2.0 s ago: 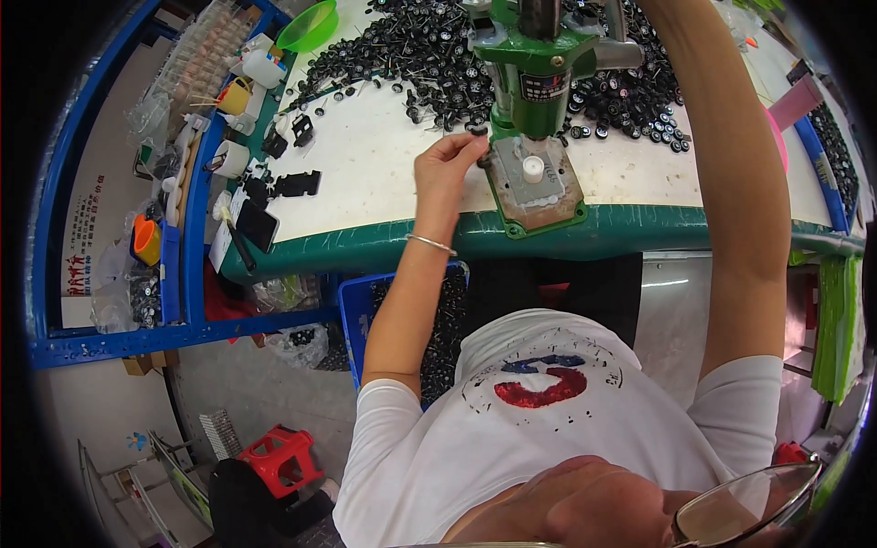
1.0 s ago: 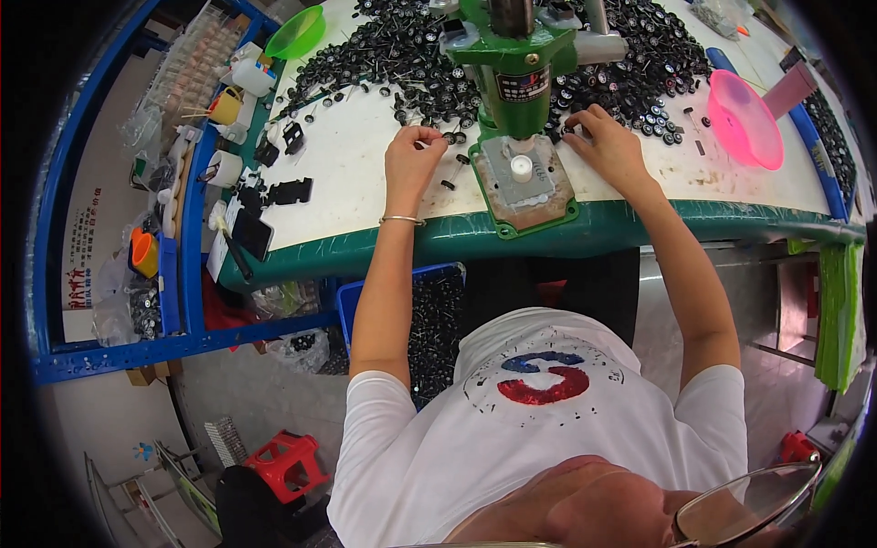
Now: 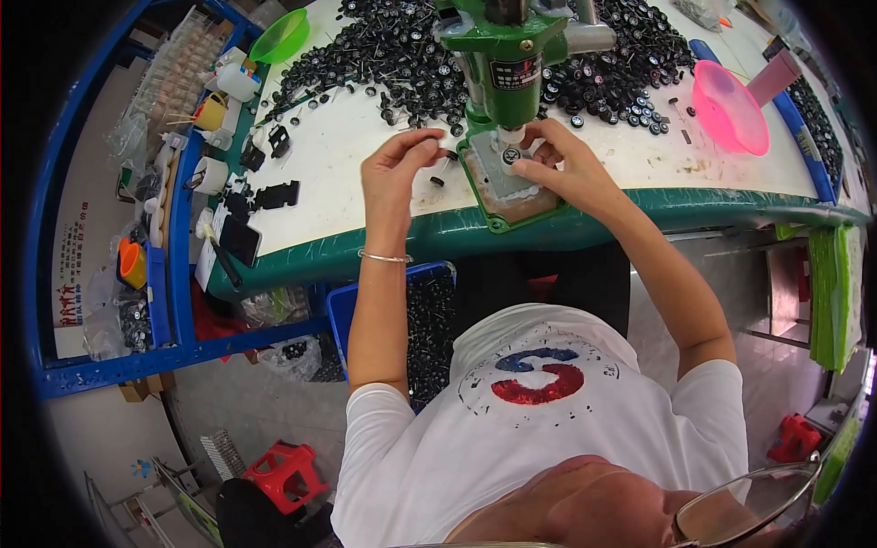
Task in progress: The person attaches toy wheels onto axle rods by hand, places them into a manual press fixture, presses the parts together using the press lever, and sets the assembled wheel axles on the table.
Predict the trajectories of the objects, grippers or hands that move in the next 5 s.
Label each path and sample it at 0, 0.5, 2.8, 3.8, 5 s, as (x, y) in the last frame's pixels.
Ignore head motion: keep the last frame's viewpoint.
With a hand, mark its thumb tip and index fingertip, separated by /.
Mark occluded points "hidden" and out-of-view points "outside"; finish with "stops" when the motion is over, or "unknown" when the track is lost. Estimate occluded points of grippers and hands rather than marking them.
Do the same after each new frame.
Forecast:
axle rod with black wheel: (436, 142) (508, 145) (430, 159) hidden hidden
axle rod with black wheel: hidden hidden hidden (447, 141) (506, 152)
black toy wheel: (511, 156) (512, 156) (435, 161) hidden hidden
left hand: (437, 149)/(437, 131) (505, 159)/(505, 146) (423, 150)/(417, 146) (454, 159)/(449, 130) (510, 153)/(509, 143)
right hand: (520, 166)/(516, 141) (611, 72)/(596, 57) (595, 61)/(589, 56) (517, 155)/(510, 146) unknown

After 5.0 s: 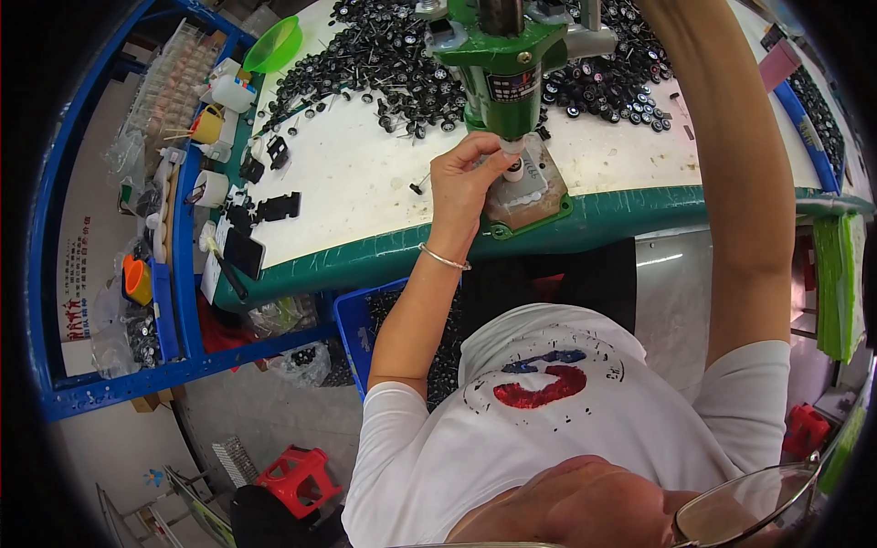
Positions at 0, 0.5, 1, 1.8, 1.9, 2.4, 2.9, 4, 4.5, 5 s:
metal press lever: (591, 14) (644, 22) (597, 0) (586, 6) (586, 6) (586, 6) (586, 6) hidden hidden (618, 6)
axle rod with black wheel: (511, 155) (514, 157) (510, 148) (430, 162) (430, 162) hidden hidden hidden hidden hidden
axle rod with black wheel: hidden hidden hidden (417, 126) (417, 129) (427, 134) (487, 144) (512, 153) stops
black toy wheel: hidden hidden hidden (545, 124) (550, 122) (517, 158) stops
left hand: (515, 157)/(514, 146) (516, 158)/(515, 151) (512, 148)/(509, 139) (418, 135)/(412, 128) (416, 135)/(411, 128) (429, 144)/(425, 135) (491, 159)/(486, 147) (515, 154)/(513, 145) (517, 160)/(513, 150) (515, 153)/(513, 145)

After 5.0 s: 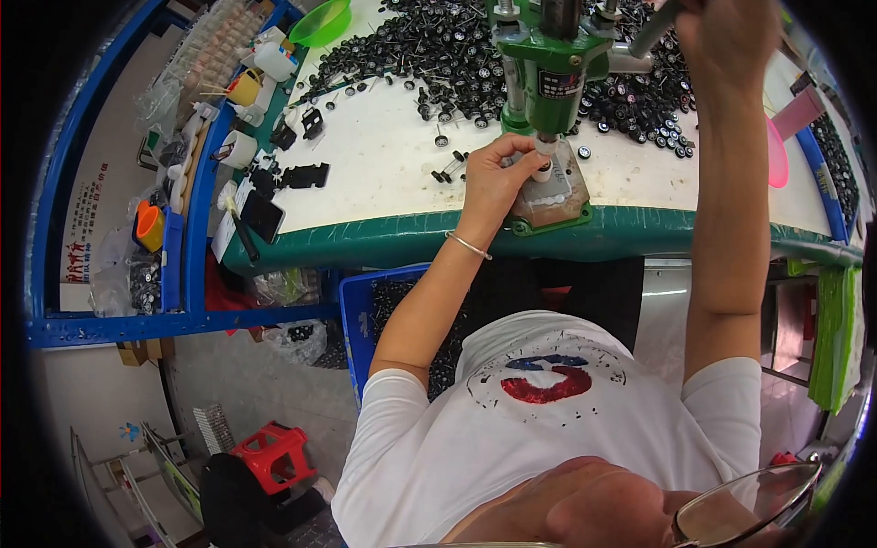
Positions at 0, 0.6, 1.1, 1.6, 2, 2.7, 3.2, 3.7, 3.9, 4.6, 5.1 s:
metal press lever: (655, 27) (632, 25) (628, 31) (628, 31) (628, 31) (634, 33) (632, 31) stops
axle rod with black wheel: (541, 155) (464, 173) (443, 176) hidden hidden hidden hidden hidden hidden hidden hidden
axle rod with black wheel: (441, 136) (441, 136) (436, 136) (472, 147) (545, 151) (549, 150) (553, 150) (550, 150) (531, 146) hidden hidden
black toy wheel: (544, 166) (471, 180) (450, 181) hidden hidden hidden hidden hidden hidden hidden hidden
black toy wheel: (584, 152) (584, 152) (585, 150) (544, 162) (546, 164) (546, 164) (546, 164) (546, 164) (519, 162) hidden hidden
black toy wheel: hidden hidden hidden hidden hidden hidden hidden hidden hidden (577, 131) (561, 151)
left hand: (543, 157)/(542, 149) (470, 163)/(464, 160) (443, 142)/(440, 136) (471, 157)/(471, 139) (539, 161)/(540, 149) (544, 159)/(544, 149) (543, 163)/(543, 156) (539, 158)/(539, 149) (519, 153)/(518, 144) (468, 126)/(462, 121) (457, 120)/(452, 125)

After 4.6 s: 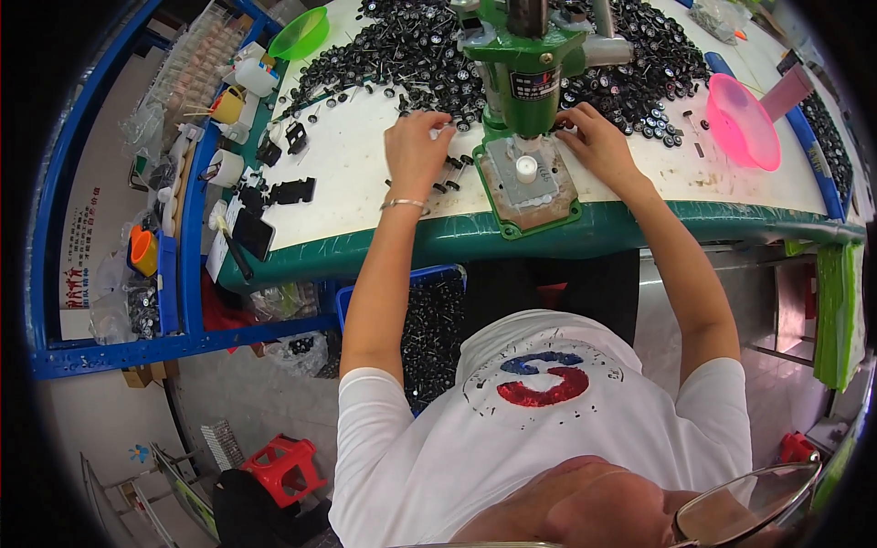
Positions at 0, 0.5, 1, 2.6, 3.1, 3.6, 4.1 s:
metal press lever: (603, 18) (603, 18) (603, 18) (620, 28) (617, 35) (609, 22) (604, 14)
axle rod with black wheel: (441, 130) (436, 123) (465, 143) (524, 159) (524, 159) (525, 167) (509, 148)
black toy wheel: (559, 129) (542, 151) (527, 164) (529, 168) (529, 168) (529, 168) (511, 164)
left hand: (449, 132)/(443, 127) (437, 126)/(432, 133) (468, 153)/(467, 135) (529, 161)/(526, 153) (526, 162)/(523, 154) (526, 166)/(522, 159) (504, 145)/(501, 138)
right hand: (561, 135)/(559, 120) (553, 157)/(550, 148) (526, 175)/(517, 157) unknown

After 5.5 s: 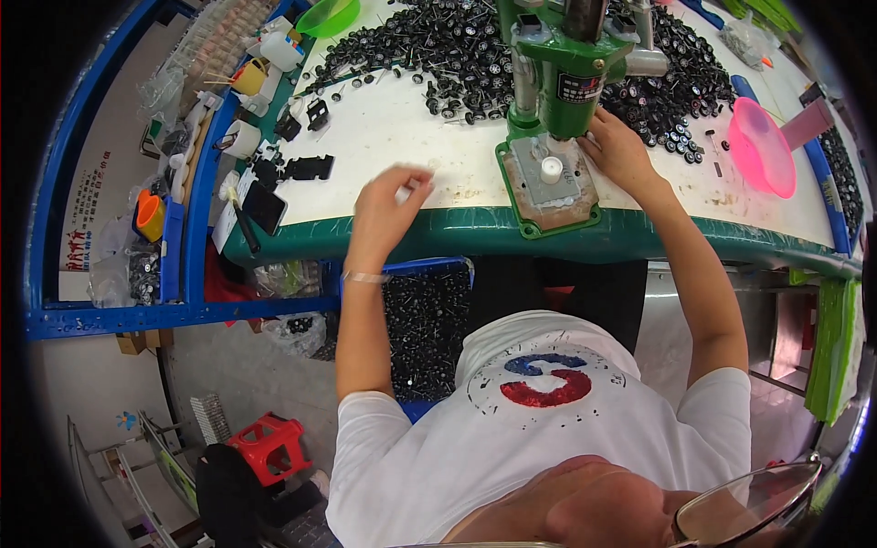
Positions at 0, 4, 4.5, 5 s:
metal press lever: (643, 25) hidden (690, 48) (649, 5)
axle rod with black wheel: hidden (552, 161) (553, 163) (491, 144)
black toy wheel: hidden (555, 169) (555, 169) (500, 140)
left hand: (429, 188)/(427, 177) (552, 163)/(556, 153) (558, 165)/(553, 159) (496, 150)/(491, 149)
right hand: (584, 139)/(581, 127) (791, 64)/(772, 97) unknown

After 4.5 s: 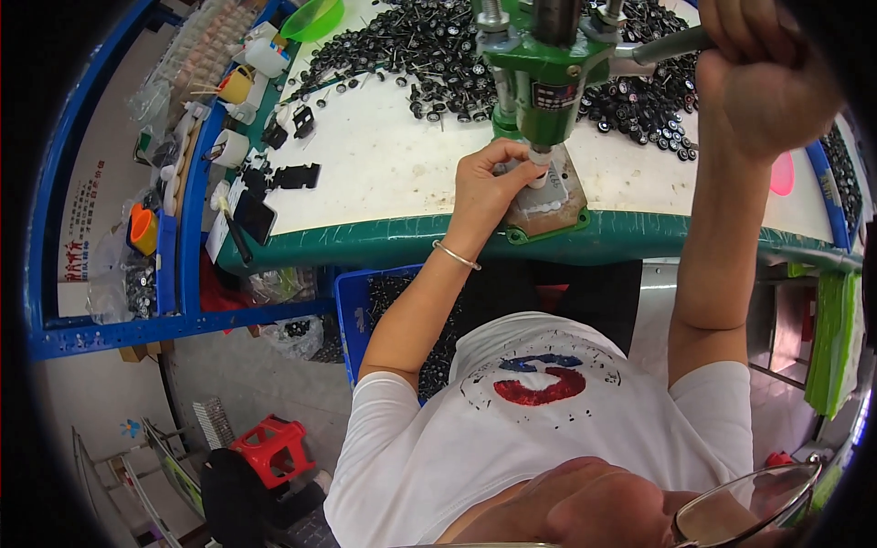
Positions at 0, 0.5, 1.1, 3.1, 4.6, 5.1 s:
metal press lever: (669, 45) outside (622, 22) (622, 22) (649, 24) (626, 21)
axle rod with black wheel: (536, 167) (474, 148) (453, 169) stops
axle rod with black wheel: hidden hidden (426, 118) (534, 162) (535, 159) (447, 150)
black toy wheel: (539, 173) (483, 143) (465, 156) hidden hidden hidden
black toy wheel: hidden hidden (571, 119) (536, 172) (536, 172) (453, 146)
left hand: (541, 168)/(537, 162) (479, 154)/(474, 153) (437, 120)/(428, 122) (538, 161)/(538, 152) (541, 160)/(539, 154) (446, 154)/(440, 151)

